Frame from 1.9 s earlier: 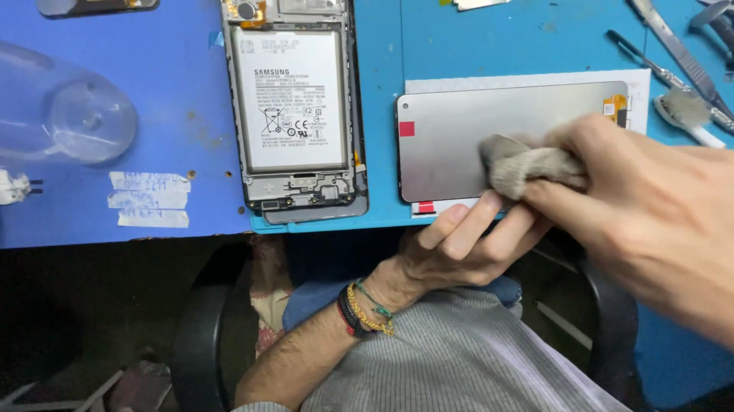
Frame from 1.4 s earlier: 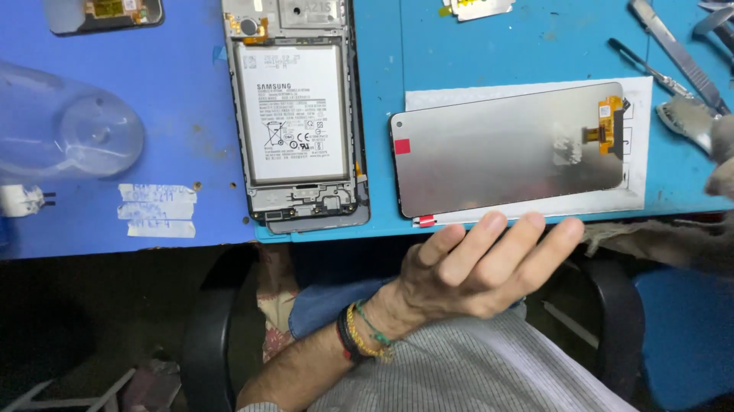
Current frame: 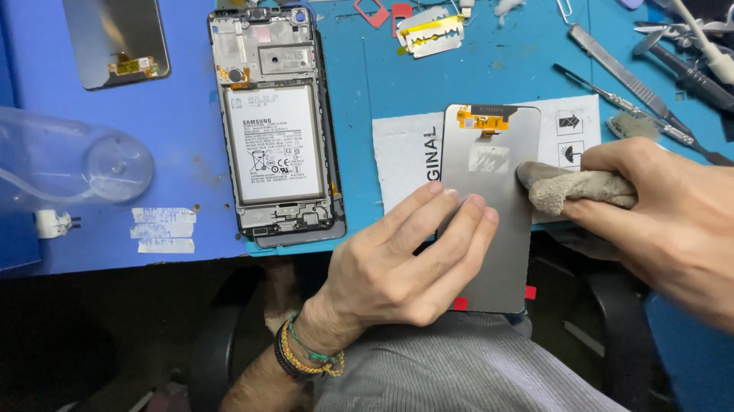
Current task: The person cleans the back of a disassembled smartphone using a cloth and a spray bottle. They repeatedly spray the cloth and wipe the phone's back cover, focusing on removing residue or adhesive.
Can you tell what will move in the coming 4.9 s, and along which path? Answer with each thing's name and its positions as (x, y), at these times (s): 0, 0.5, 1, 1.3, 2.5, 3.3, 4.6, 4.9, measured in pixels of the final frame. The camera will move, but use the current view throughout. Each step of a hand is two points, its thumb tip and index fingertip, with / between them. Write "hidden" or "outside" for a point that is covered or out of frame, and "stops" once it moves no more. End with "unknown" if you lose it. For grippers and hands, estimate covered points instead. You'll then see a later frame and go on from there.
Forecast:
grey cleaning cloth: (571, 189) (522, 180) (516, 177) (540, 187) (510, 170) (518, 175) (529, 188) (553, 189)
left hand: (487, 225)/(491, 215) (468, 221)/(476, 216) (459, 225)/(466, 230) (461, 221)/(464, 227) (455, 222)/(459, 239) (455, 222)/(458, 240) (455, 226)/(457, 243) (455, 218)/(458, 235)
right hand: (575, 211)/(573, 181) (554, 197)/(514, 183) (543, 190)/(517, 182) (562, 197)/(537, 182) (564, 190)/(508, 179) (563, 183)/(494, 182) (556, 202)/(523, 184) (570, 212)/(533, 195)

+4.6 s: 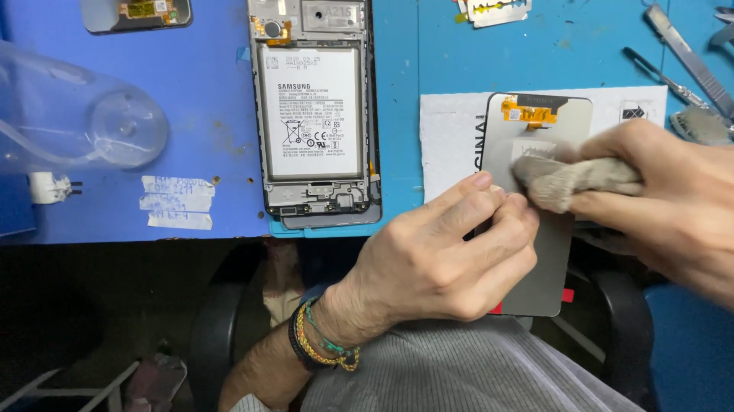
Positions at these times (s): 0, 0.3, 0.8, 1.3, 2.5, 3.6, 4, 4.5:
silver phone display panel: (540, 214) (533, 205) (533, 204) (533, 206) (540, 207) (533, 185) stops
grey cleaning cloth: (571, 181) (598, 184) (597, 178) (615, 179) (621, 172) (658, 315) outside outside
left hand: (523, 218)/(513, 236) (519, 209)/(514, 227) (521, 208)/(514, 228) (521, 206)/(510, 234) (532, 211)/(520, 237) (497, 272)/(523, 256) outside outside
right hand: (600, 198)/(566, 177) (614, 209)/(575, 189) (588, 201)/(588, 180) (593, 200)/(605, 174) (612, 190)/(635, 173) outside/(690, 314) outside unknown

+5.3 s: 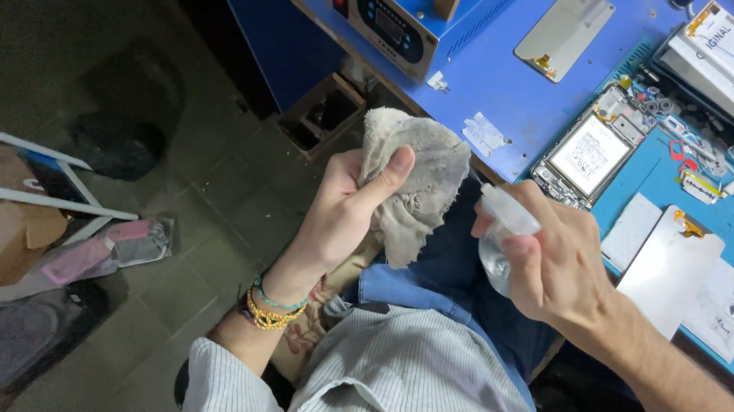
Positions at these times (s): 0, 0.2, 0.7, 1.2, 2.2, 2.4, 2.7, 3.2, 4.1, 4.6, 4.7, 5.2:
grey cleaning cloth: (415, 183) (409, 181) (414, 178) (474, 181) outside (688, 393) outside outside (709, 300) (714, 293) (727, 304) (730, 309)
clear plastic spray bottle: (502, 246) (499, 250) (536, 57) (533, 87) stops
left hand: (408, 154)/(359, 193) (403, 154)/(355, 195) (414, 159)/(415, 184) (484, 213)/(498, 196) (725, 397)/(711, 385) (705, 365)/(682, 370) (732, 382)/(707, 379) (633, 341)/(706, 285) (685, 251)/(685, 260) (688, 259)/(666, 266) stops
right hand: (520, 237)/(477, 225) (522, 233)/(474, 236) outside (537, 172)/(555, 125) outside/(690, 411) outside/(723, 411) outside outside (716, 326)/(667, 277) (721, 314)/(679, 268) (726, 330)/(678, 277) (697, 307)/(674, 302)

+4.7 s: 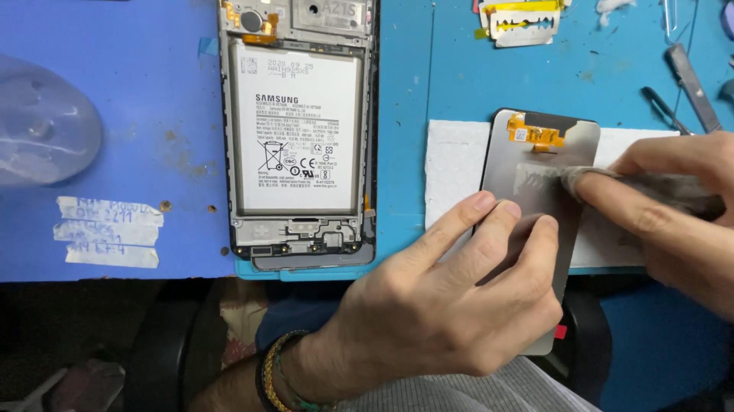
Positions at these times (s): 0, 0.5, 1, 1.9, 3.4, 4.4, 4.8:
grey cleaning cloth: (637, 189) (643, 190) (635, 189) (635, 195) (641, 199) (619, 197) (607, 215)
left hand: (550, 283)/(528, 272) (548, 278)/(533, 267) (548, 277)/(529, 267) (546, 283)/(525, 276) (553, 291)/(524, 282) (545, 293)/(521, 282) (533, 287)/(525, 275)
right hand: (647, 220)/(561, 184) (600, 207)/(571, 212) (632, 216)/(568, 182) (621, 222)/(556, 186) (589, 206)/(583, 226) (628, 224)/(558, 195) (635, 232)/(543, 199)

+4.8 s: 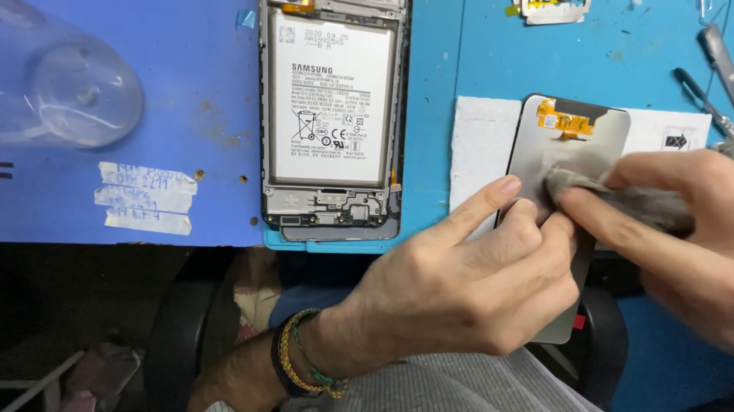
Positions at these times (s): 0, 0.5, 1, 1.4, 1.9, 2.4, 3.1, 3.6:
grey cleaning cloth: (628, 201) (625, 209) (631, 212) (604, 205) (615, 206) (640, 193) (632, 182) (628, 186)
right hand: (657, 219)/(563, 185) (647, 222)/(561, 192) (624, 218)/(566, 192) (608, 211)/(551, 182) (638, 213)/(562, 181) (636, 207)/(591, 196) (658, 208)/(570, 163) (650, 205)/(577, 170)

